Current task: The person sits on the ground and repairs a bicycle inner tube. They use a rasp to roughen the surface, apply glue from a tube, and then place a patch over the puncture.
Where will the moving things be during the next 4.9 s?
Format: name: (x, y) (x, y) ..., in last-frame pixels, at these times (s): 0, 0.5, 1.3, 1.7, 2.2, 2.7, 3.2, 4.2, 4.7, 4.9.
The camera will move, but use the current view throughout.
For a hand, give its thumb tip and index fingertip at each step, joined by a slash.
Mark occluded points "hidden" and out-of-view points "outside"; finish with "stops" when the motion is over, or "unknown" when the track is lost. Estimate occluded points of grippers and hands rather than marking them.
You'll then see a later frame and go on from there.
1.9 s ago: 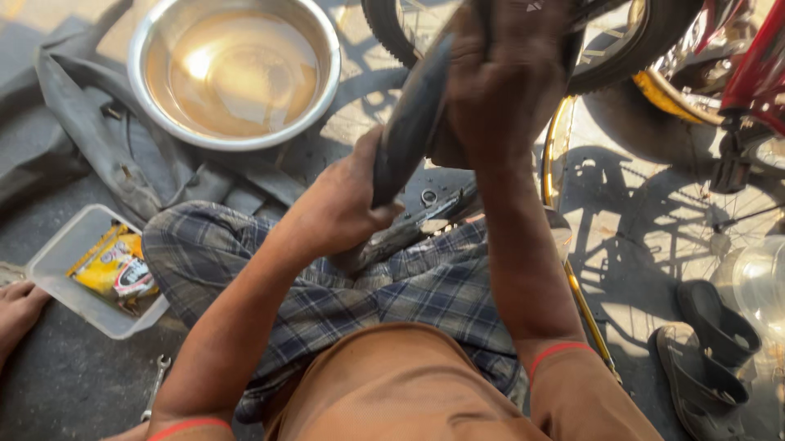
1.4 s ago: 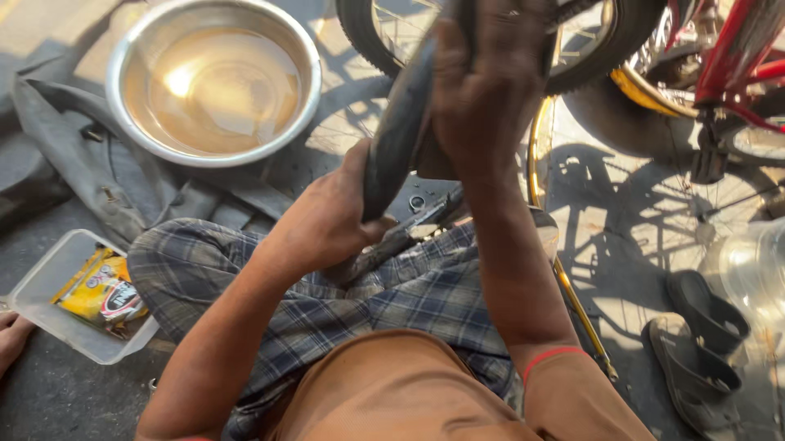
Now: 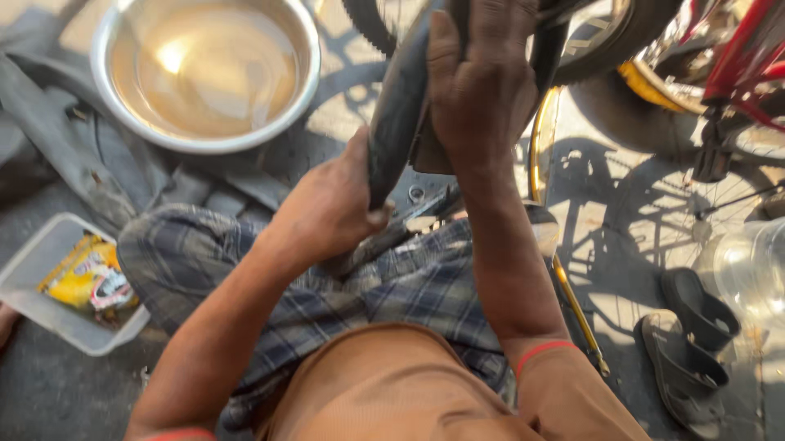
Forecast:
black bicycle inner tube: (402, 96) (391, 110) (403, 126) (403, 119) (385, 106) (387, 112) (389, 115) (406, 112) (401, 118) (399, 116)
green-backed sandpaper rasp: (435, 104) (551, 130) (439, 117) (428, 116) (489, 170) (475, 176) (465, 176) (419, 180) (495, 150) (466, 183)
left hand: (390, 216)/(367, 128) (367, 213)/(363, 145) (401, 229)/(375, 142) (404, 227)/(380, 154) (357, 210)/(364, 148) (356, 209)/(376, 162) (361, 217)/(373, 158) (388, 222)/(372, 155) (375, 222)/(360, 151) (377, 224)/(361, 152)
right hand: (456, 43)/outside (550, 130)/(582, 92) (445, 64)/(468, 16) (436, 104)/(463, 61) (504, 152)/(500, 128) (489, 155)/(487, 129) (474, 162)/(479, 129) (395, 159)/(417, 105) (478, 161)/(515, 126) (434, 188)/(462, 138)

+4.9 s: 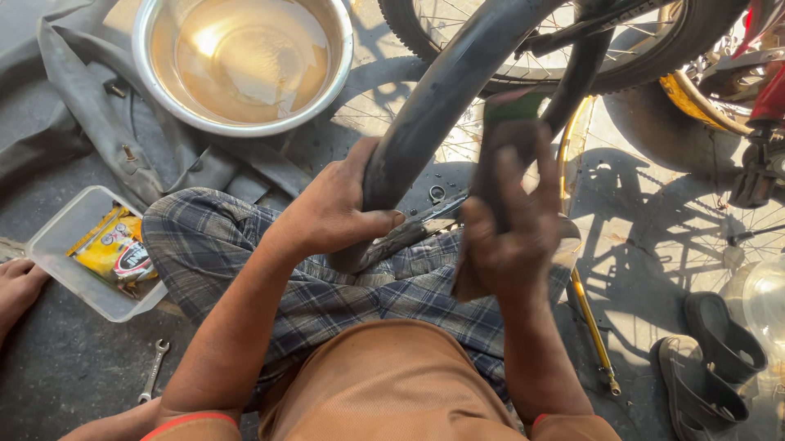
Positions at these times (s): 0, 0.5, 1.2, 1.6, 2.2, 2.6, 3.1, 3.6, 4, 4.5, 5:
black bicycle inner tube: (429, 113) (444, 107) (451, 76) (456, 76) (411, 53) (370, 76) (373, 104) (365, 115) (379, 120) (397, 117) (404, 125)
green-backed sandpaper rasp: (497, 190) (555, 91) (432, 194) (473, 198) (504, 227) (474, 321) (486, 329) stops
left hand: (398, 222)/(387, 146) (405, 224)/(384, 146) (406, 236)/(387, 157) (412, 237)/(393, 157) (382, 167)/(356, 111) (367, 170)/(339, 94) (356, 189)/(345, 122) (345, 188)/(337, 145) (341, 168)/(313, 110) (385, 175)/(372, 114) (390, 178)/(377, 129)
right hand: (460, 191)/(496, 142) (519, 95)/(565, 50) (405, 200)/(423, 139) (459, 157)/(494, 91) (502, 216)/(512, 181) (487, 333)/(487, 291) (417, 73)/(431, 3) (383, 84)/(396, 54) (398, 92)/(411, 72) (406, 106)/(421, 94) (409, 111)/(424, 99)

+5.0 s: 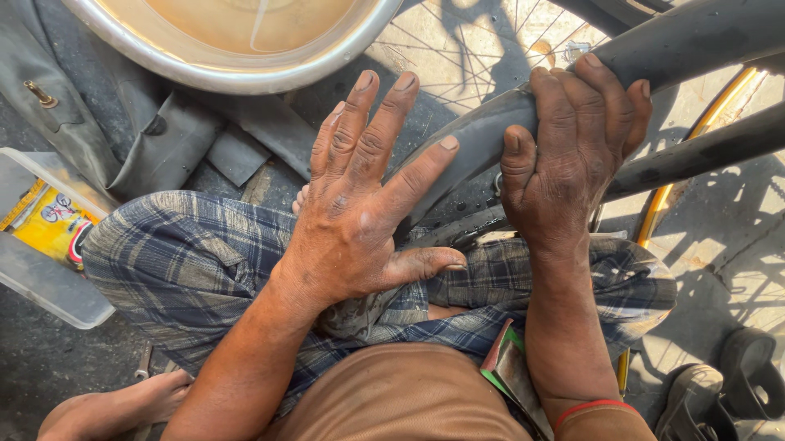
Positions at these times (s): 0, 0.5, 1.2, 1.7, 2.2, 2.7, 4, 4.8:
black bicycle inner tube: (491, 135) (474, 145) (483, 156) (483, 152) (465, 116) (460, 129) (474, 108) (474, 113)
green-backed sandpaper rasp: (513, 380) (513, 380) (513, 380) (513, 380) (513, 380) (513, 380) (519, 370) (553, 365)
left hand: (464, 269)/(452, 158) (440, 242)/(417, 138) (423, 266)/(431, 158) (424, 259)/(430, 153) (417, 240)/(417, 133) (407, 261)/(406, 128) (421, 244)/(416, 126) (421, 243)/(415, 123)
right hand: (513, 130)/(532, 80) (518, 128)/(529, 79) (550, 167)/(525, 119) (547, 155)/(523, 106) (457, 272)/(509, 210) (402, 346)/(441, 251) (503, 363)/(538, 345) (623, 344)/(554, 273)

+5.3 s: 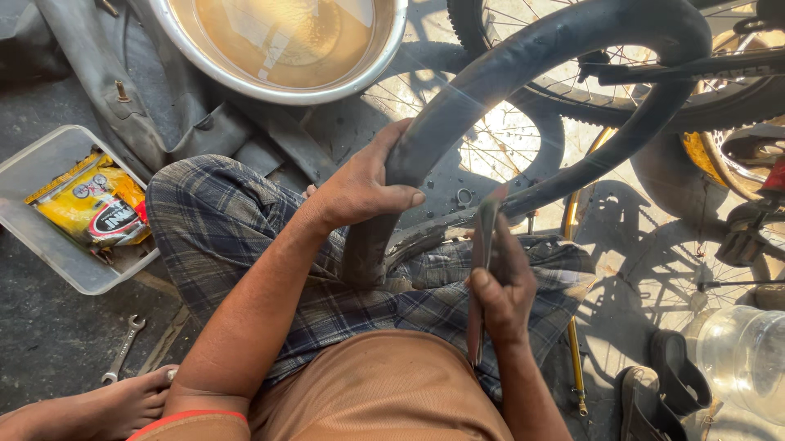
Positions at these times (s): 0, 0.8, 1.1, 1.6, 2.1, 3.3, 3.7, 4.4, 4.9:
black bicycle inner tube: (451, 108) (474, 112) (478, 110) (496, 99) (502, 102) (494, 104) (485, 123) (453, 95) (416, 89)
green-backed sandpaper rasp: (482, 279) (480, 186) (574, 64) (460, 208) (463, 192) (467, 196) (571, 192) (484, 335) (489, 355)
left hand: (418, 198)/(414, 123) (424, 201)/(424, 127) (423, 207)/(419, 135) (425, 207)/(429, 132) (433, 206)/(433, 131) (431, 205)/(435, 130) (422, 212)/(419, 130) (418, 184)/(400, 105) (247, 160)/(195, 117)
right hand: (480, 267)/(501, 208) (463, 164)/(485, 109) (549, 32)/outside (440, 178)/(464, 127) (417, 151)/(443, 93) (444, 161)/(463, 116) (557, 210)/(589, 167) (477, 303)/(483, 272) (466, 308)/(466, 279)

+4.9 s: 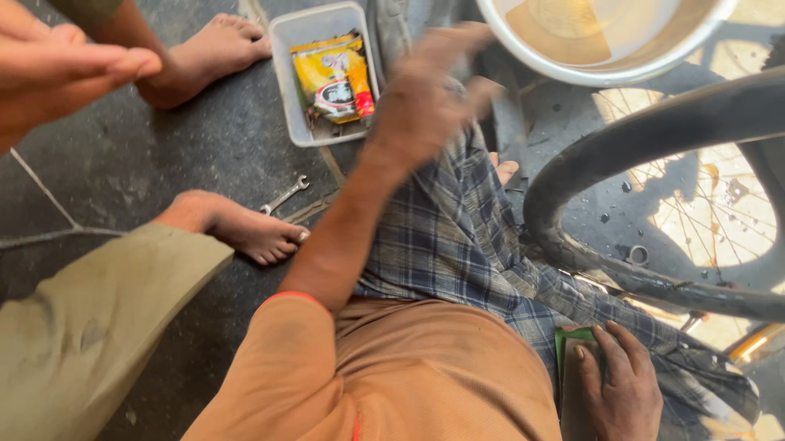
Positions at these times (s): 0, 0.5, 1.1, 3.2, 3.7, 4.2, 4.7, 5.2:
black bicycle inner tube: (638, 137) (638, 137) (638, 137) (674, 210) (676, 231) (675, 233) (685, 213) (761, 156)
red and yellow glue tube: (362, 92) (342, 80) (312, 62) hidden outside outside outside outside
left hand: (489, 94)/(479, 37) (351, 107)/(355, 90) (322, 72)/(310, 54) (605, 267)/(635, 185) (614, 266)/(648, 202) (619, 263)/(643, 205) (658, 263)/(696, 171) (658, 221)/(669, 214)
right hand: (579, 346)/(596, 321) (565, 349)/(583, 324) (580, 359)/(596, 334) outside/(767, 167) outside/(782, 164) outside/(776, 155) outside outside

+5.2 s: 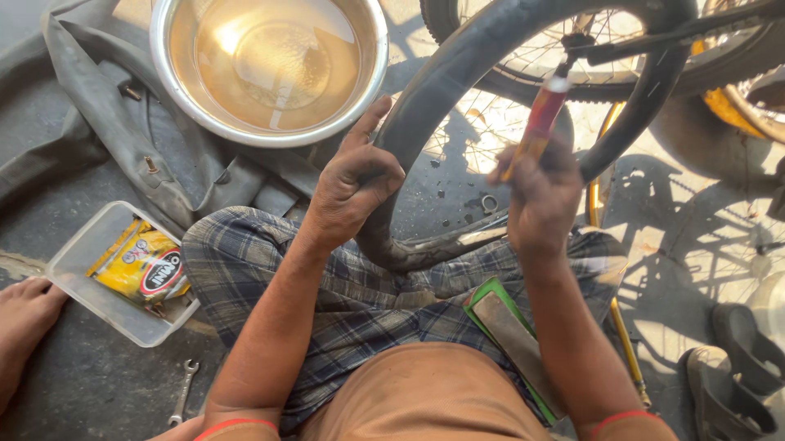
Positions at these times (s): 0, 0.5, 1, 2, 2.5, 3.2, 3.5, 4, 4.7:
black bicycle inner tube: (435, 88) (420, 102) (417, 105) (439, 114) (437, 111) (436, 108) (436, 103) (441, 113) (440, 109)
red and yellow glue tube: (536, 132) (425, 227) (432, 219) (524, 165) (509, 167) (510, 204) (471, 220) (453, 236) (413, 222)
small white cap: (558, 83) (399, 194) (402, 198) hidden hidden hidden (422, 211) (423, 213) (394, 196)
left hand: (403, 184)/(401, 177) (394, 205)/(399, 181) (405, 207)/(397, 189) (405, 229)/(411, 223) (404, 230)/(409, 222) (410, 224)/(413, 209) (412, 219)/(414, 203) (416, 222)/(422, 200) (411, 233)/(414, 198)
right hand: (521, 158)/(527, 125) (436, 249)/(424, 218) (454, 234)/(450, 209) (549, 178)/(634, 124) (532, 185)/(616, 135) (554, 213)/(559, 176) (503, 220)/(497, 195) (481, 230)/(463, 219) (463, 215)/(471, 179)

